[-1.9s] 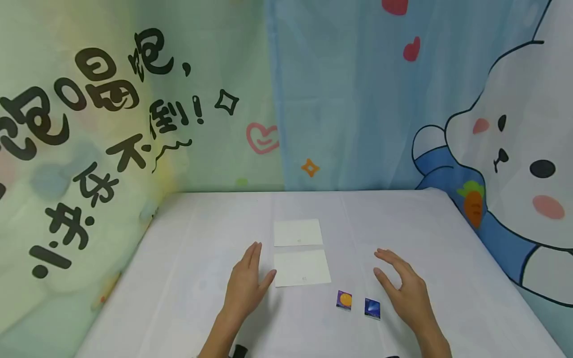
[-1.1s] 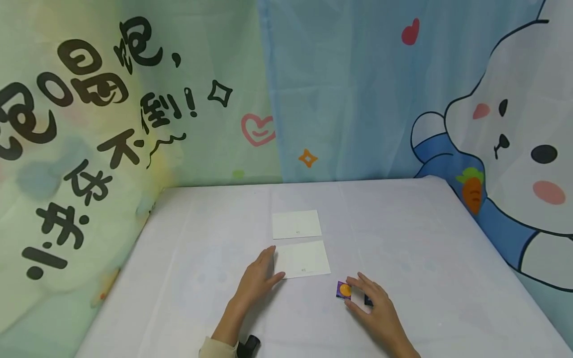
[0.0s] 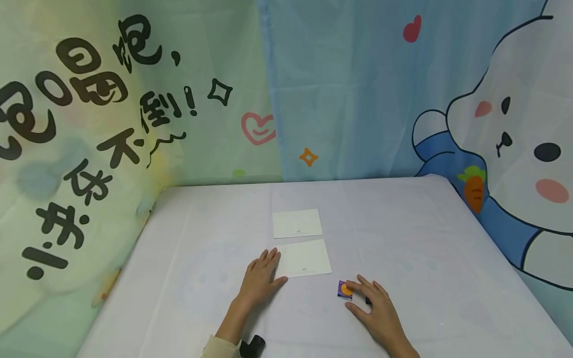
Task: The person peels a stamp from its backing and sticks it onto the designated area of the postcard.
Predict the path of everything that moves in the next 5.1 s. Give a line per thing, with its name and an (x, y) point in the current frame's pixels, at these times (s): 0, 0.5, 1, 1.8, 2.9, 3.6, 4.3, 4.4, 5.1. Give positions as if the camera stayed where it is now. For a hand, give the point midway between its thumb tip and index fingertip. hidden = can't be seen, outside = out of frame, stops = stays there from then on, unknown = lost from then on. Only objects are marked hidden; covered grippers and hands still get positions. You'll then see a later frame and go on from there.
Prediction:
purple stamp with orange circle: (346, 289) (346, 289) (346, 289) (345, 291) (344, 293) (343, 293) (342, 294) (342, 294) (339, 300)

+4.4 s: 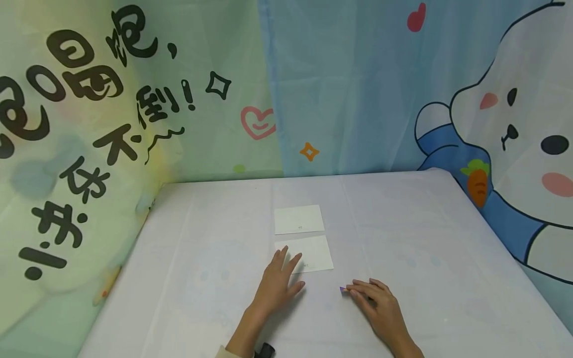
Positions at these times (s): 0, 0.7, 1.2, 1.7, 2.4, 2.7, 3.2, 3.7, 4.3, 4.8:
purple stamp with orange circle: (345, 290) (342, 297) (342, 294) (342, 297) (340, 299) (338, 299) (335, 292) (332, 286) (329, 284) (326, 285)
left hand: (313, 265) (338, 285) (345, 294) (346, 297) (344, 299) (342, 298) (339, 293) (335, 286) stops
right hand: (359, 285) (355, 286) (356, 283) (354, 284) (353, 287) (353, 287) (350, 280) (349, 275) (346, 275) (340, 275)

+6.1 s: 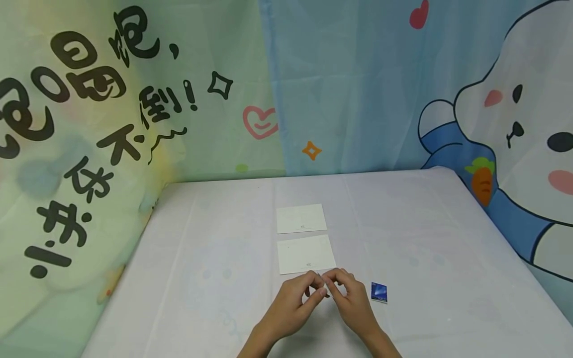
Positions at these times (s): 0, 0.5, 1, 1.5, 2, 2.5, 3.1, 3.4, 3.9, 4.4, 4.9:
right hand: (332, 274) (331, 275) (331, 274) (331, 271) (334, 269) (335, 271) (330, 274) (330, 275) (333, 273) (337, 270) (343, 265)

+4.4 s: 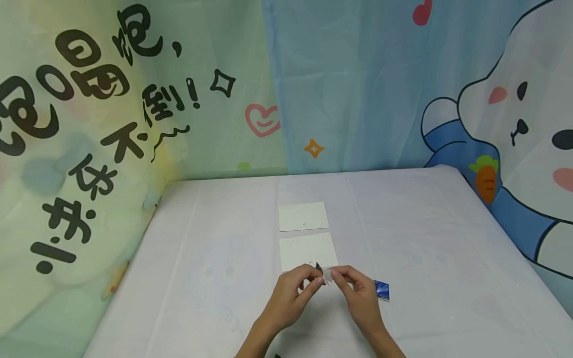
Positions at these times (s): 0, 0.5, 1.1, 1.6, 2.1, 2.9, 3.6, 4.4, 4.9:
small white backing paper: (328, 274) (331, 270) (338, 268) (347, 264) (373, 254) (393, 259) (396, 265) stops
right hand: (339, 268) (345, 263) (353, 260) (361, 256) (389, 248) (410, 252) (415, 261) (416, 260) (398, 252)

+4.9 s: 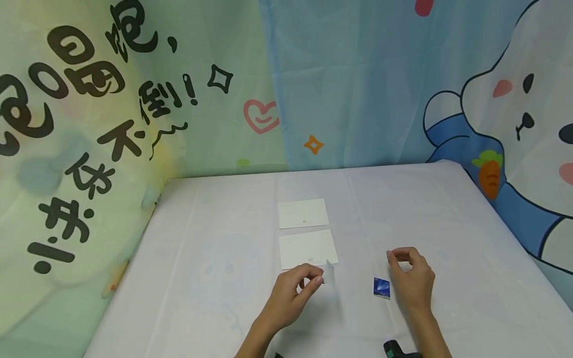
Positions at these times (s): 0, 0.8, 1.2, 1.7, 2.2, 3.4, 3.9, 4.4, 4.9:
purple stamp with orange circle: (329, 273) (326, 271) (327, 272) (327, 272) (325, 272) (321, 261) (326, 231) (325, 237) (324, 238)
left hand: (333, 275) (332, 272) (330, 273) (327, 271) (326, 270) (323, 252) (329, 224) (328, 229) (327, 232)
right hand: (399, 249) (344, 263) (344, 266) (344, 268) (342, 271) (338, 262) (343, 234) (341, 237) (341, 238)

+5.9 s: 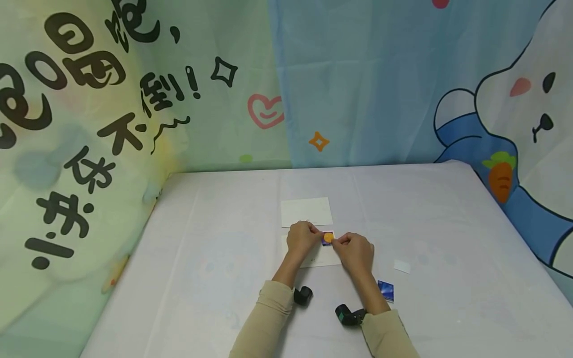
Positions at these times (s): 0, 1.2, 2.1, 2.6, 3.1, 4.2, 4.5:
left hand: (331, 233) (330, 232) (329, 231) (328, 230) (304, 238) unknown
right hand: (345, 240) (346, 241) (345, 241) (347, 240) (342, 235) (325, 244) (326, 245)

